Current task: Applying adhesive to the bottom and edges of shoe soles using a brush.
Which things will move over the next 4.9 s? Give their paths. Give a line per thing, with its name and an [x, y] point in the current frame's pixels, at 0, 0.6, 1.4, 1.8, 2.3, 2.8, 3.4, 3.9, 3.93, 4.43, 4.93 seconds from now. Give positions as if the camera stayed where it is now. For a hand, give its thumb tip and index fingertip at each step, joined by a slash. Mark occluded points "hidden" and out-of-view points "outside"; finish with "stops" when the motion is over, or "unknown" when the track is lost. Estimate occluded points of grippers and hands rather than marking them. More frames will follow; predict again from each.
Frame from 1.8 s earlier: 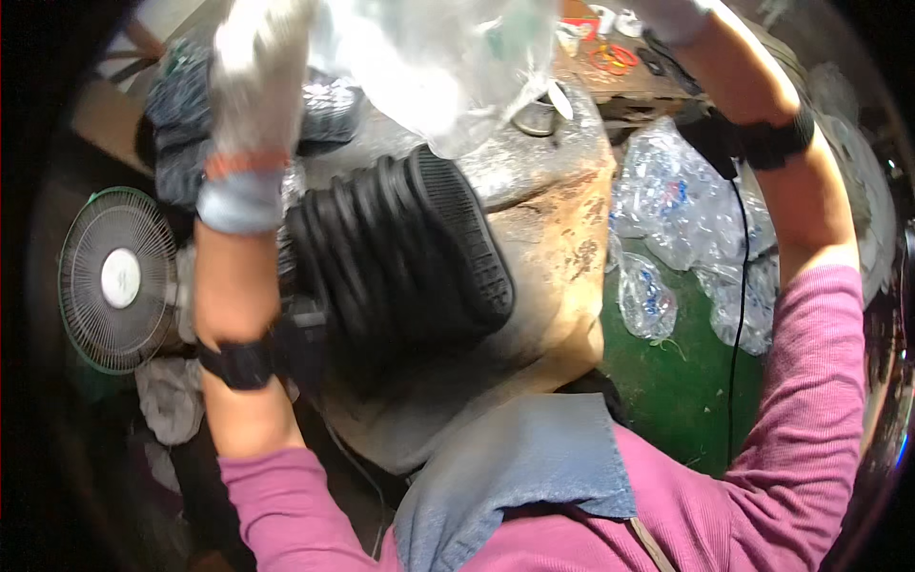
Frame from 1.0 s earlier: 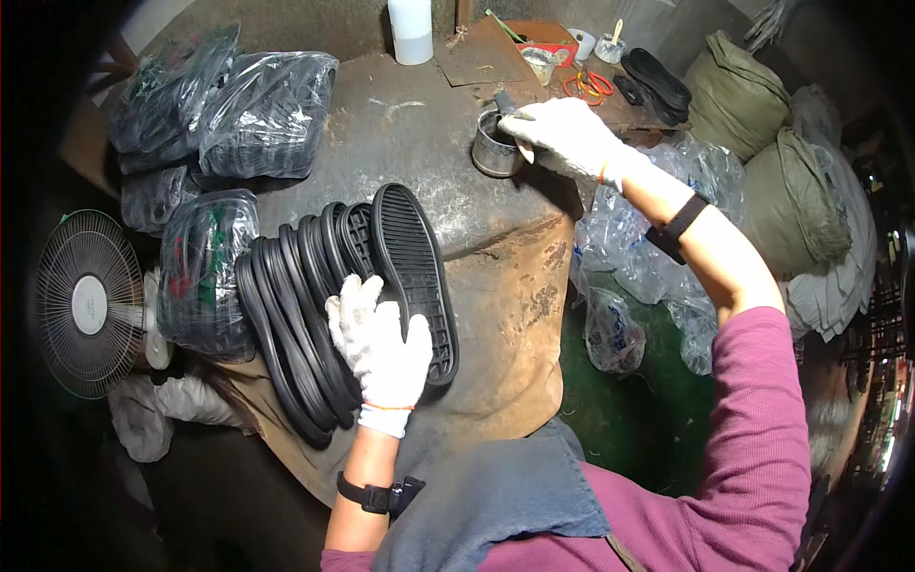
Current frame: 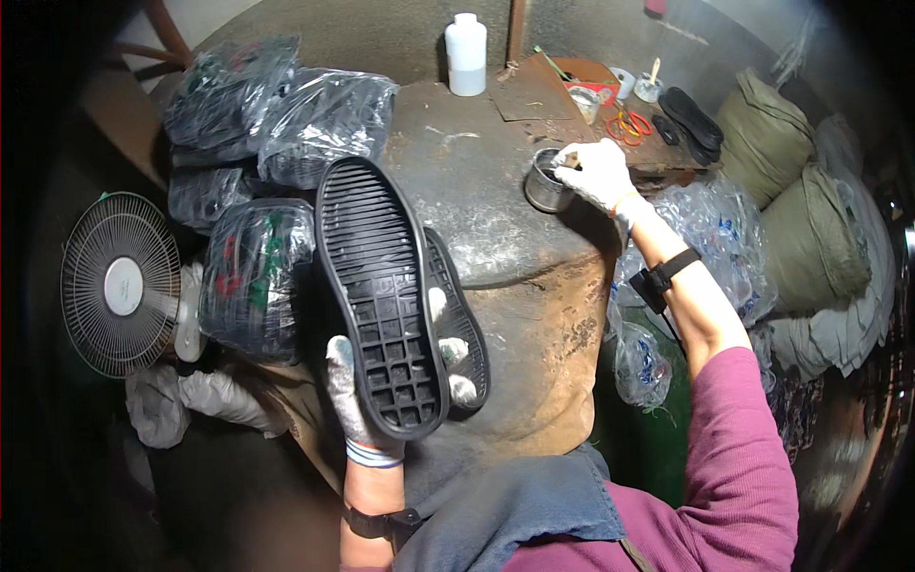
wooden-handled glue brush: [566, 162] [579, 148] [515, 198] [485, 303] [504, 315] [526, 245] [520, 203] [518, 210] [511, 214] [463, 329] [478, 359]
black rubber shoe sole: [380, 296] [353, 287] [461, 318] [449, 274] [444, 274] [460, 306] [454, 311] [455, 322] [454, 323] [437, 299] [352, 245]
left hand: [325, 341]/[409, 294] [324, 302]/[387, 280] [400, 301]/[466, 303] [393, 278]/[444, 278] [391, 272]/[414, 250] [408, 302]/[456, 294] [401, 297]/[468, 299] [401, 304]/[472, 307] [401, 303]/[470, 307] [391, 293]/[442, 287] [301, 276]/[376, 256]
right hand: [558, 169]/[562, 165] [587, 151]/[586, 144] [519, 196]/[509, 184] [472, 311]/[468, 288] [495, 320]/[490, 299] [513, 231]/[514, 220] [510, 201]/[509, 183] [514, 207]/[510, 189] [505, 207]/[501, 191] [457, 348]/[450, 335] [472, 384]/[460, 361]

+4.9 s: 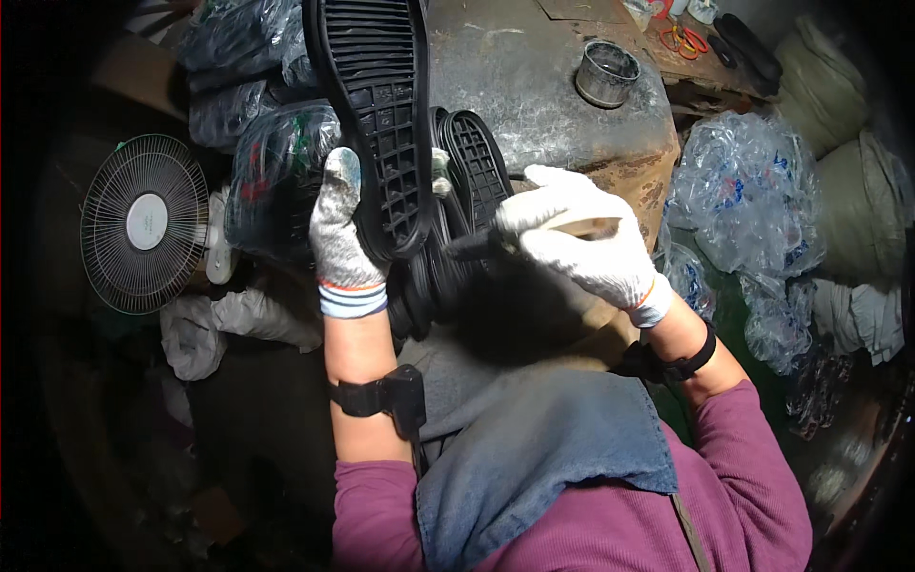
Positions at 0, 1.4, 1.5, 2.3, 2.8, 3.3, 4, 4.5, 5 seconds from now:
wooden-handled glue brush: [526, 236] [537, 50] [536, 78] [508, 183] [481, 293] [492, 237] [536, 88] [497, 75] [528, 92]
black rubber shoe sole: [380, 107] [477, 197] [474, 197] [477, 203] [421, 166] [381, 173] [283, 389] [349, 473] hidden
left hand: [325, 154]/[411, 131] [417, 198]/[496, 192] [412, 202]/[491, 194] [424, 201]/[479, 192] [367, 186]/[449, 164] [427, 215]/[431, 196] [285, 419]/[297, 373] [352, 493]/[343, 459] [341, 471]/[330, 451]
right hand: [517, 270]/[504, 242] [525, 51]/[522, 37] [521, 77]/[522, 61] [502, 201]/[495, 179] [496, 305]/[479, 288] [473, 248]/[463, 226] [560, 92]/[539, 66] [531, 69]/[505, 48] [576, 103]/[579, 76]

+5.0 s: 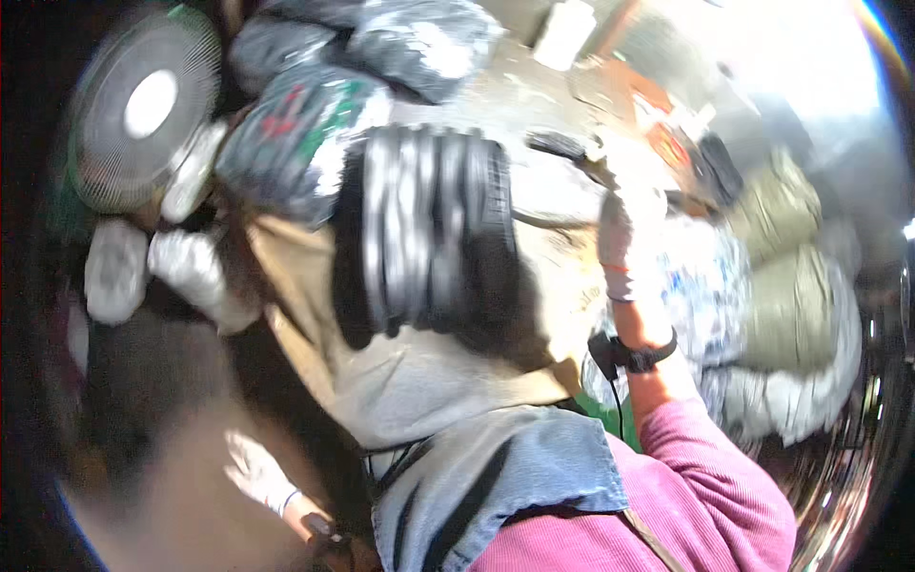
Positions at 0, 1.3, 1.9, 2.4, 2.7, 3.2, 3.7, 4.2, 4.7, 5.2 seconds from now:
wooden-handled glue brush: [589, 152] hidden [634, 132] [583, 147] [540, 224] [591, 231] [617, 192] [616, 159] [596, 160] [547, 272]
black rubber shoe sole: hidden [634, 103] [490, 169] [512, 227] [514, 202] [534, 203] [521, 231] [527, 218] [534, 215] [511, 157]
left hand: [246, 456]/[238, 430] [582, 123]/[572, 99] [441, 162]/[505, 165] [466, 193]/[529, 222] [473, 187]/[533, 193] [483, 177]/[528, 204] [471, 201]/[530, 237] [478, 189]/[542, 217] [489, 188]/[556, 206] [458, 139]/[523, 164]

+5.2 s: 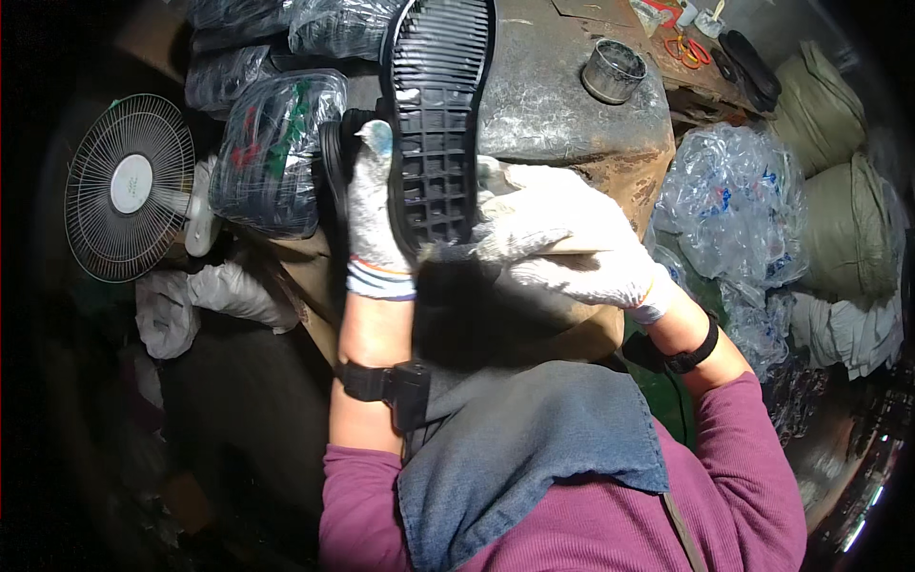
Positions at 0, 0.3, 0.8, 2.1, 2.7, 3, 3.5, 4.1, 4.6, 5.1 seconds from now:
wooden-handled glue brush: [500, 250] [493, 223] [513, 125] [662, 89] [640, 65] [640, 59] [659, 51] [528, 46] [479, 230] [572, 128]
black rubber shoe sole: [436, 122] [457, 127] [380, 293] hidden hidden hidden hidden hidden hidden hidden
black rubber shoe sole: [333, 200] [333, 200] [333, 200] [346, 229] [346, 151] [424, 153] [384, 132] [468, 170] [441, 152] [468, 163]
left hand: [367, 130]/[456, 123] [422, 148]/[425, 118] [326, 332]/[385, 305] [361, 225]/[332, 211] [357, 170]/[377, 143] [393, 183]/[357, 152] [327, 193]/[394, 147] [392, 174]/[481, 169] [385, 156]/[453, 136] [433, 190]/[456, 168]
right hand: [509, 275]/[488, 251] [473, 230]/[461, 210] [510, 123]/[506, 99] [677, 101]/[665, 75] [634, 61]/[632, 53] [642, 61]/[639, 53] [649, 58]/[648, 46] [536, 48]/[520, 29] [482, 240]/[471, 214] [562, 131]/[553, 109]

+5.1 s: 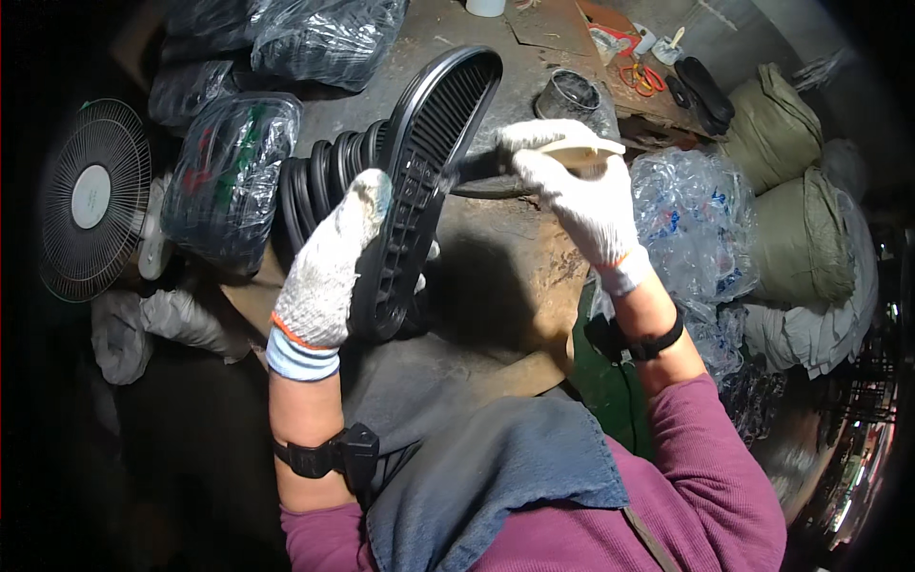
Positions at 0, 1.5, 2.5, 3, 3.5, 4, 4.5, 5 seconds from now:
wooden-handled glue brush: [529, 157] [452, 134] [446, 200] [466, 116] [572, 77] [608, 88] [602, 83] [591, 66]
black rubber shoe sole: [422, 193] [420, 215] [376, 193] [270, 464] hidden hidden hidden hidden
black rubber shoe sole: [289, 222] [289, 222] [289, 222] [289, 222] [289, 222] [307, 256] [297, 274] [276, 246]
left hand: [386, 219]/[410, 196] [361, 203]/[441, 187] [337, 236]/[338, 198] [256, 501]/[275, 460] [279, 458]/[277, 440] [339, 293]/[304, 253] [347, 304]/[305, 266] [256, 276]/[332, 232]
right hand: [519, 161]/[511, 138] [453, 153]/[439, 134] [426, 212]/[423, 200] [469, 114]/[460, 98] [595, 86]/[581, 68] [601, 78]/[599, 77] [612, 82]/[600, 70] [583, 84]/[583, 66]

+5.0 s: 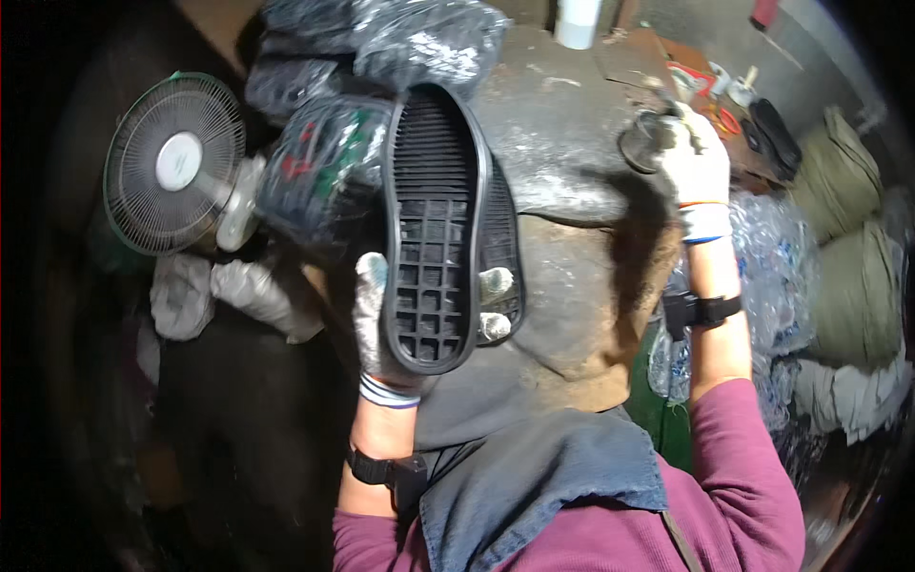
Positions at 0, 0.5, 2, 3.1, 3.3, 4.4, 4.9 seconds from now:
wooden-handled glue brush: [675, 112] [594, 152] [606, 140] [529, 241] [503, 303] [518, 172] [605, 121]
black rubber shoe sole: [435, 229] [599, 267] [643, 251] [520, 228] [493, 226] [346, 396] hidden
left hand: [362, 259]/[436, 234] [456, 249]/[525, 262] [464, 234]/[531, 246] [471, 228]/[530, 220] [436, 212]/[489, 201] [330, 412]/[375, 398] [319, 463]/[322, 448]
right hand: [667, 129]/[668, 112] [598, 153]/[585, 137] [587, 142]/[582, 128] [518, 258]/[512, 231] [508, 326]/[490, 307] [506, 179]/[505, 158] [620, 138]/[602, 112]

